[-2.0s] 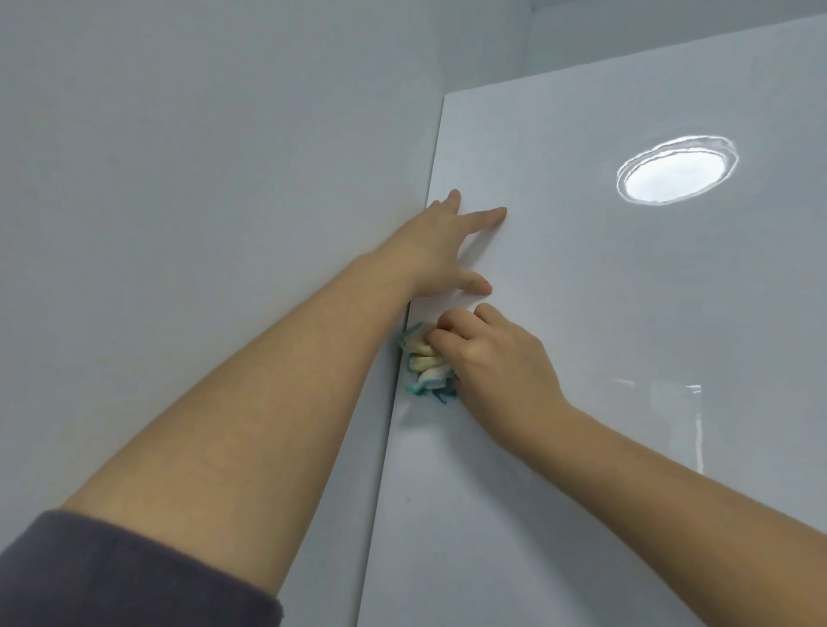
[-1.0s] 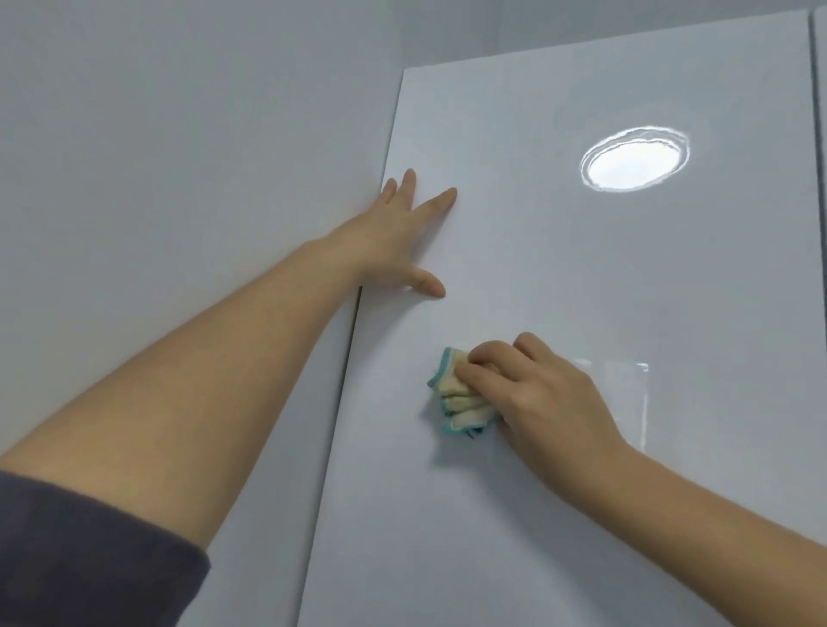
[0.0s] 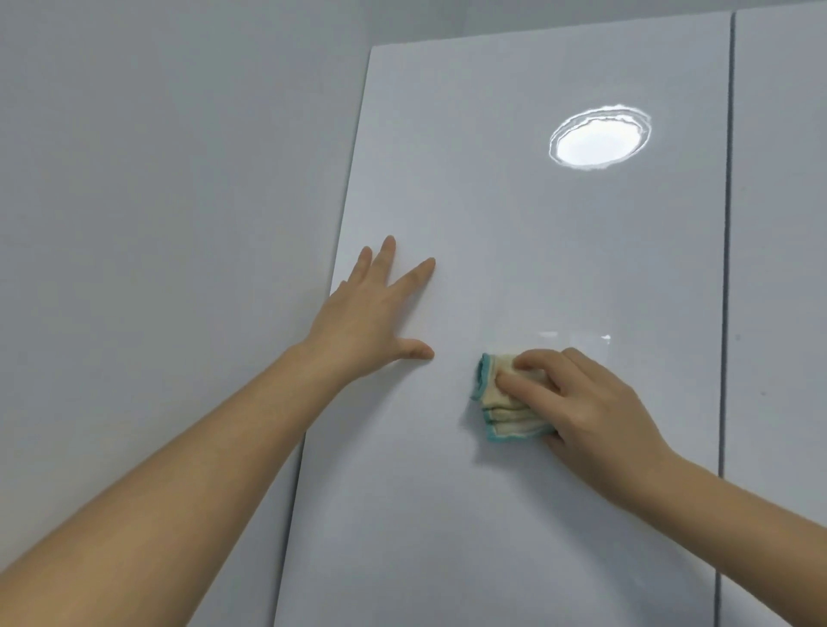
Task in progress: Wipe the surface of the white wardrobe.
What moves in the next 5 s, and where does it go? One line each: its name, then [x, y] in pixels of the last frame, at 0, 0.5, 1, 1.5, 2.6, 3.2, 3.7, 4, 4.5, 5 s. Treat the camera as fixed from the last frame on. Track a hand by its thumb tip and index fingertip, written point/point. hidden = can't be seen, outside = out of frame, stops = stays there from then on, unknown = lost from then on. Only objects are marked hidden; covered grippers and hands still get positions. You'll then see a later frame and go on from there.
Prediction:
cream cleaning cloth with teal trim: [513, 397] [574, 392] [630, 343] [623, 542] [522, 552] [459, 508] [394, 475] [349, 496] [315, 489] [345, 504]
left hand: [434, 349]/[429, 251] [437, 353]/[427, 252] [437, 353]/[427, 252] [437, 357]/[425, 254] [436, 357]/[427, 255] [417, 351]/[425, 259] [393, 332]/[402, 251] [392, 334]/[404, 254] [391, 334]/[404, 254] [395, 343]/[403, 254]
right hand: [552, 408]/[514, 384] [607, 389]/[573, 366] [651, 340]/[625, 319] [658, 501]/[609, 494] [553, 511]/[523, 517] [493, 477]/[466, 476] [430, 453]/[410, 451] [383, 473]/[367, 472] [357, 464]/[337, 466] [382, 482]/[364, 478]

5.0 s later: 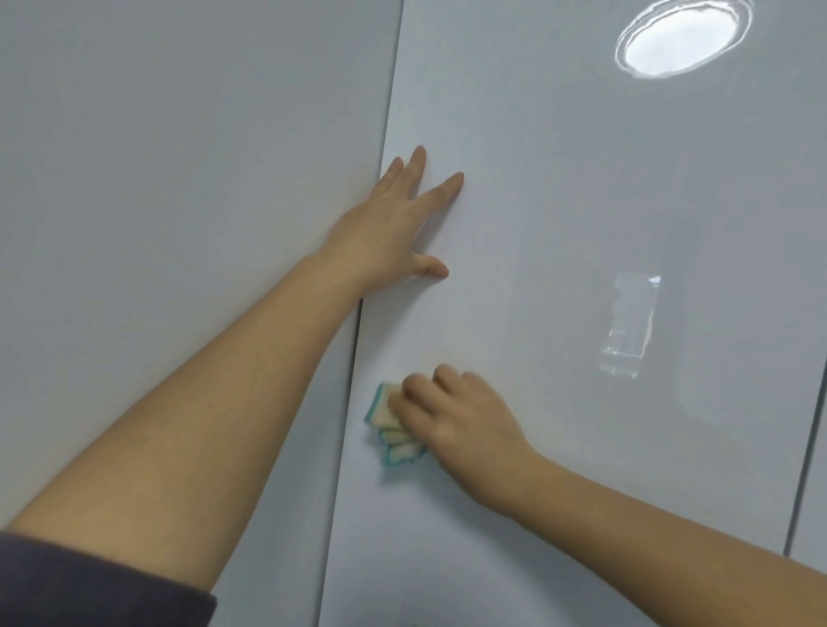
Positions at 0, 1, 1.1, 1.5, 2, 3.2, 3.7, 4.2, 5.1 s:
cream cleaning cloth with teal trim: [397, 424] [502, 494] [512, 514] [562, 556] [647, 573] [590, 614] [546, 584] [459, 564] [387, 558]
left hand: [446, 267]/[456, 167] [459, 370]/[456, 260] [460, 374]/[454, 262] [462, 384]/[453, 270] [468, 407]/[453, 291] [468, 412]/[452, 297] [455, 401]/[450, 296] [450, 400]/[446, 293] [427, 379]/[419, 278]
right hand: [433, 406]/[414, 401] [529, 469]/[503, 459] [533, 484]/[511, 479] [586, 529]/[557, 518] [674, 550]/[637, 530] [603, 573]/[582, 554] [570, 551]/[542, 539] [482, 529]/[463, 522] [412, 536]/[396, 529]

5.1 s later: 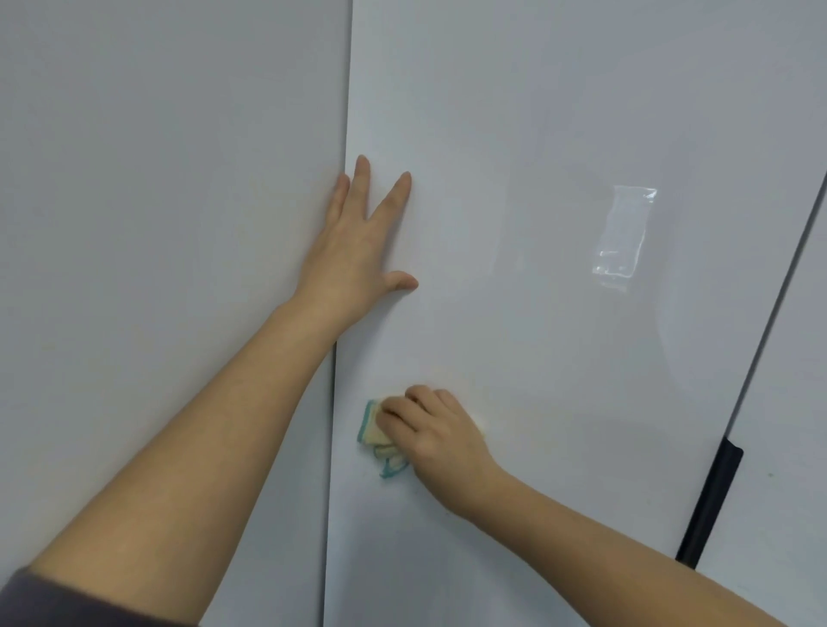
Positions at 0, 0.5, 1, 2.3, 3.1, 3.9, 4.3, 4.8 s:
cream cleaning cloth with teal trim: [384, 437] [358, 397] [371, 449] [621, 449] [561, 459] [459, 501] [415, 464] [413, 465]
left hand: [414, 277]/[401, 170] [401, 257]/[402, 170] [406, 260]/[400, 169] [438, 416]/[412, 336] [403, 427]/[406, 347] [390, 411]/[401, 346] [364, 388]/[358, 322] [360, 386]/[353, 327]
right hand: [405, 418]/[391, 414] [381, 376]/[369, 374] [392, 435]/[383, 437] [648, 436]/[616, 415] [570, 450]/[561, 430] [481, 470]/[461, 473] [434, 441]/[422, 438] [438, 459]/[414, 440]

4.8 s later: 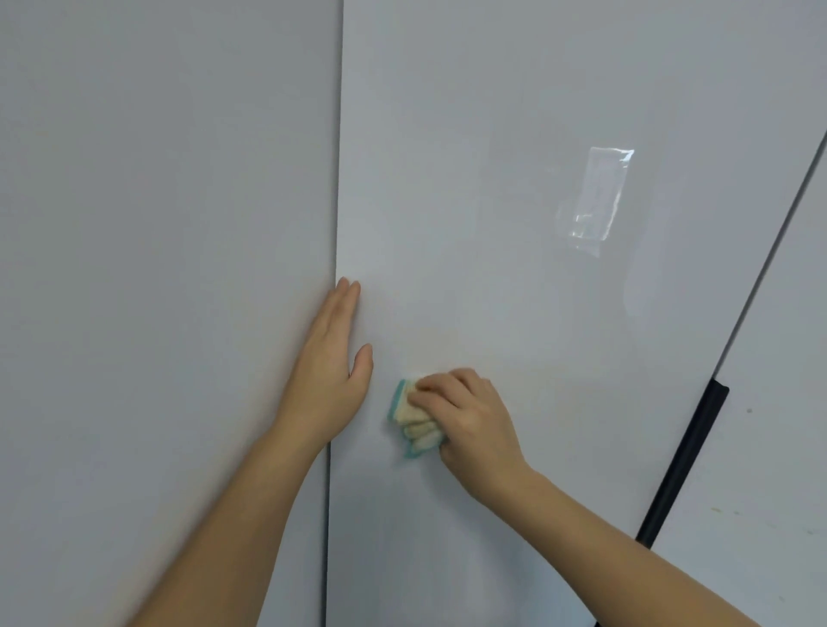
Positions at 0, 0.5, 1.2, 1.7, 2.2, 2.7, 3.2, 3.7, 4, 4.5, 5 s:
cream cleaning cloth with teal trim: [417, 418] [505, 388] [434, 410] [363, 358] [433, 371] [618, 401] [396, 330] [352, 377] [367, 432] [559, 451] [627, 492]
left hand: [361, 343]/[352, 283] [458, 377]/[476, 409] [407, 407]/[400, 394] [358, 356]/[344, 325] [437, 366]/[411, 335] [620, 413]/[629, 382] [377, 346]/[382, 299] [334, 400]/[337, 359] [358, 454]/[353, 414] [557, 476]/[554, 435] [629, 498]/[647, 487]
right hand: [442, 411]/[417, 394] [505, 372]/[523, 352] [538, 417]/[552, 387] [688, 412]/[685, 396] [735, 404]/[727, 405] [726, 401]/[728, 411] [721, 402]/[733, 420] [722, 402]/[726, 417] [723, 401]/[730, 419] [722, 405]/[721, 416] [708, 434]/[707, 445]

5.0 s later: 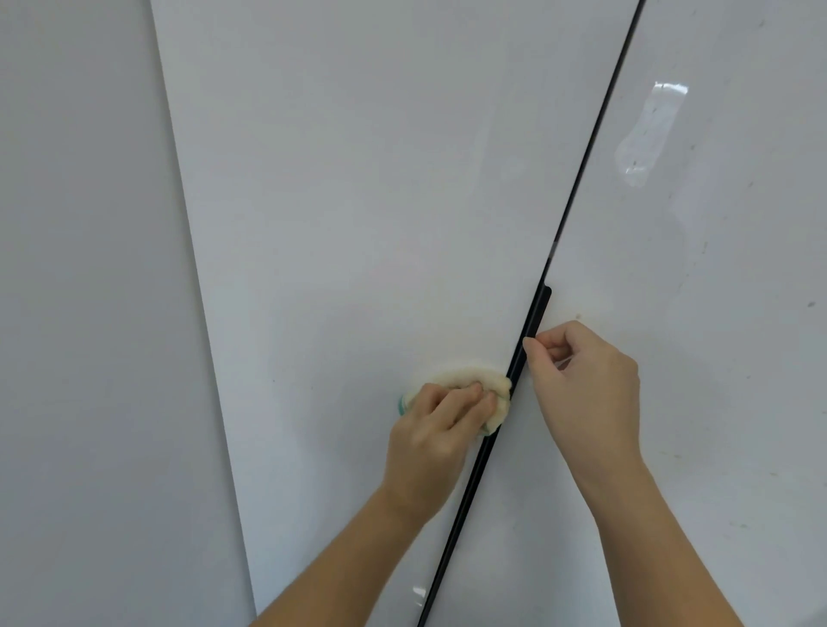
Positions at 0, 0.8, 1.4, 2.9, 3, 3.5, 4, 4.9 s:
cream cleaning cloth with teal trim: [465, 396] [228, 365] [223, 348] [479, 452] [464, 462] [216, 388] [258, 394] [458, 497]
left hand: [467, 401]/[484, 392] [209, 380]/[215, 332] [208, 361]/[204, 324] [457, 460]/[478, 424] [445, 464]/[467, 431] [203, 406]/[195, 362] [250, 413]/[241, 374] [446, 498]/[464, 463]
right hand: [534, 338]/[531, 349] [510, 358]/[527, 343] [531, 346]/[526, 351] [532, 343]/[533, 349] [533, 344]/[534, 350] [520, 382]/[520, 381] [507, 426]/[502, 425] [500, 431]/[484, 430]

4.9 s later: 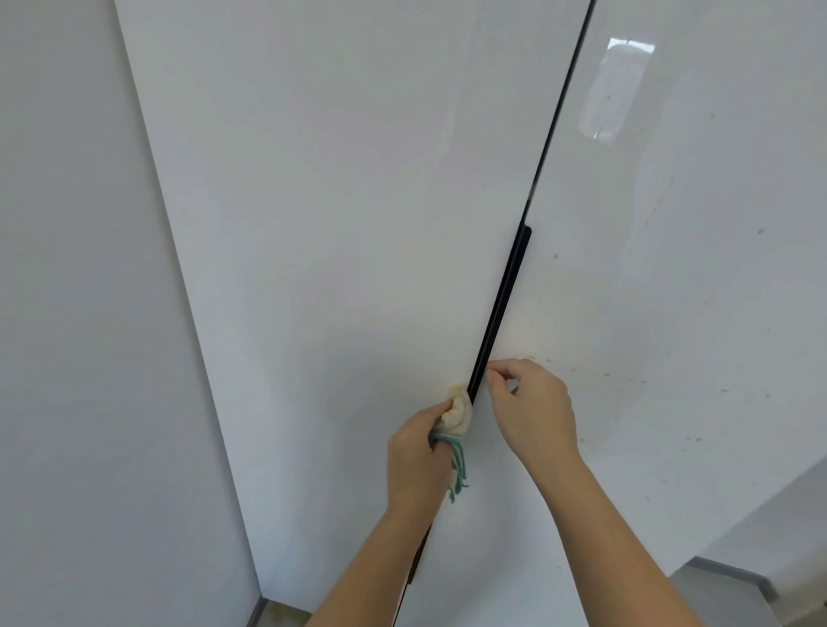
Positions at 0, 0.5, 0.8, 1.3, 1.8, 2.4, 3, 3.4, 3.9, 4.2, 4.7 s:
cream cleaning cloth with teal trim: [454, 429] [495, 337] [520, 268] [529, 288] [454, 400] [330, 396] [277, 459] [286, 466] [273, 467] [249, 349] [213, 313]
left hand: [442, 431]/[459, 398] [487, 327]/[510, 304] [510, 250]/[534, 226] [499, 293]/[530, 275] [445, 411]/[471, 402] [320, 387]/[316, 364] [256, 470]/[262, 434] [256, 481]/[266, 452] [216, 517]/[237, 450] [225, 452]/[221, 434] [187, 409]/[169, 384]
right hand: [495, 364]/[479, 364] [535, 311]/[513, 309] [568, 261]/[544, 257] [603, 276]/[578, 270] [527, 359]/[508, 355] [373, 417]/[358, 415] [302, 469]/[301, 449] [304, 473]/[316, 447] [274, 457]/[269, 458] [252, 357]/[248, 336] [239, 322]/[222, 310]

